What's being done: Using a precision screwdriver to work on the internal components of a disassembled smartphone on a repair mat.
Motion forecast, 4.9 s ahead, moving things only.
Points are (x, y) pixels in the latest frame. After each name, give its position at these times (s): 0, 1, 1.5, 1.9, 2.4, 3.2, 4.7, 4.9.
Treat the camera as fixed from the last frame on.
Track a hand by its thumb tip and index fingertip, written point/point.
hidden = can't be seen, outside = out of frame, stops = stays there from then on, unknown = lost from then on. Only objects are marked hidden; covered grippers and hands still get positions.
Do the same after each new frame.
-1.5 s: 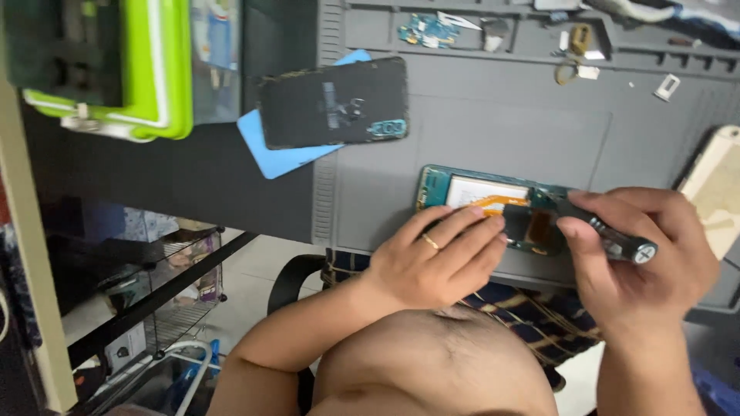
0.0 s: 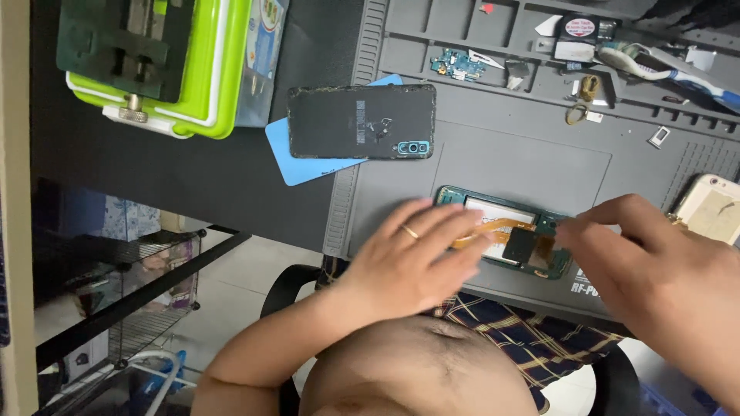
black precision screwdriver: hidden (599, 233) (585, 230) (574, 228) (561, 225) (571, 227) (590, 238) (621, 242)
left hand: (477, 261)/(488, 238) (459, 239)/(466, 216) stops
right hand: (593, 236)/(573, 234) (572, 222)/(590, 220) (571, 222)/(588, 223) (568, 227)/(589, 228) (565, 230)/(574, 228) (566, 235)/(575, 214) (567, 238)/(589, 227) (598, 243)/(615, 230)

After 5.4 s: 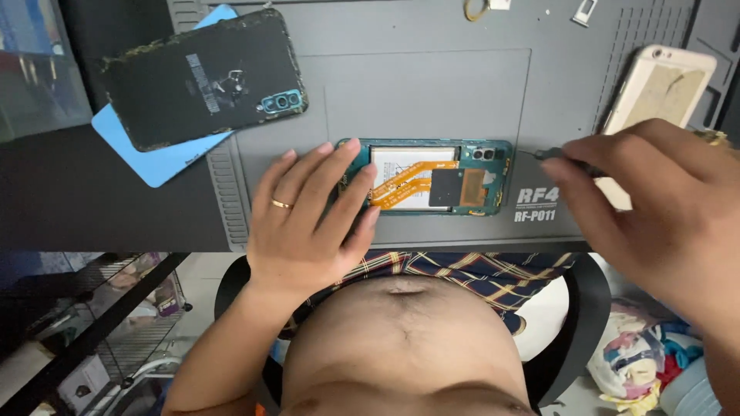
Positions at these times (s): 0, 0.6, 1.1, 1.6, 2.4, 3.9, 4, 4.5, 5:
black precision screwdriver: (582, 164) (564, 167) (553, 167) (558, 158) (563, 162) (578, 172) (577, 172) (558, 165) (541, 159)
left hand: (369, 204)/(371, 172) (367, 204)/(371, 174) (369, 203)/(371, 174) (396, 204)/(385, 165) (436, 116)/(462, 127) (488, 124)/(486, 122) (488, 120)/(483, 123) (464, 206)/(472, 142) (456, 205)/(459, 149)
right hand: (555, 161)/(574, 156) (539, 148)/(564, 159) (546, 175)/(526, 139) (524, 151)/(600, 179) (553, 166)/(545, 149) (559, 164)/(569, 160) (561, 163)/(566, 164) (584, 160)/(576, 186) (504, 162)/(586, 176)

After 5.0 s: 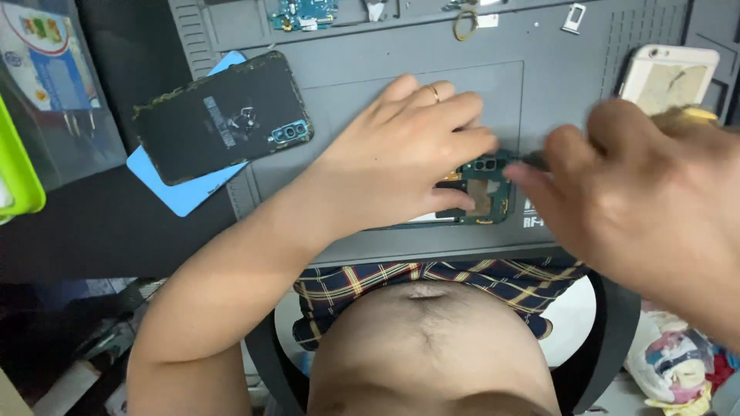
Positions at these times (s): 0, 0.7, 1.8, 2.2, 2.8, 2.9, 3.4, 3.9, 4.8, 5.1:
black precision screwdriver: (545, 162) (537, 165) (536, 204) (522, 201) (513, 194) (511, 193) hidden hidden (483, 196) (507, 189)
left hand: (463, 212)/(461, 159) (460, 208)/(450, 159) (431, 235)/(434, 213) (429, 250)/(429, 218) (420, 250)/(421, 214) (420, 248)/(422, 213) (419, 248)/(421, 214) (422, 241)/(423, 216) (423, 240)/(424, 214) (428, 238)/(426, 213)
right hand: (508, 167)/(591, 176) (528, 163)/(576, 167) (523, 206)/(527, 191) (503, 208)/(526, 191) (520, 198)/(474, 176) (557, 201)/(467, 196) (478, 198)/(498, 173) (480, 202)/(509, 184) (487, 208)/(497, 192) (508, 198)/(520, 184)

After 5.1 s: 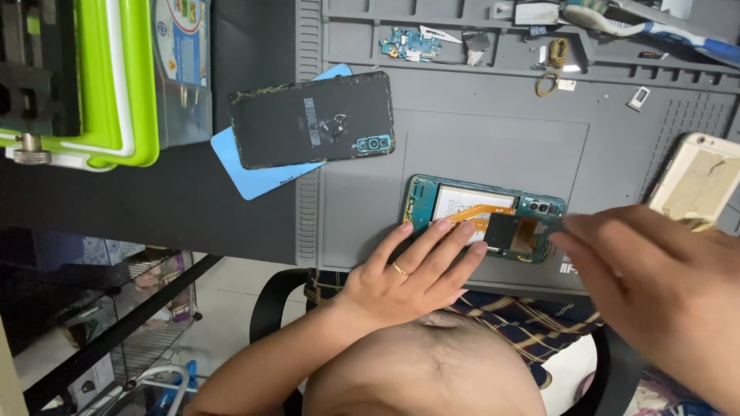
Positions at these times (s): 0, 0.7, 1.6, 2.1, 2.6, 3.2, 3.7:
black precision screwdriver: (563, 231) (599, 222) (574, 218) hidden hidden (552, 224) hidden
right hand: (564, 239)/(577, 229) (575, 229)/(589, 214) (545, 218)/(578, 211) (556, 230)/(551, 218) (573, 218)/(545, 209) (555, 221)/(542, 191) (530, 223)/(599, 249)

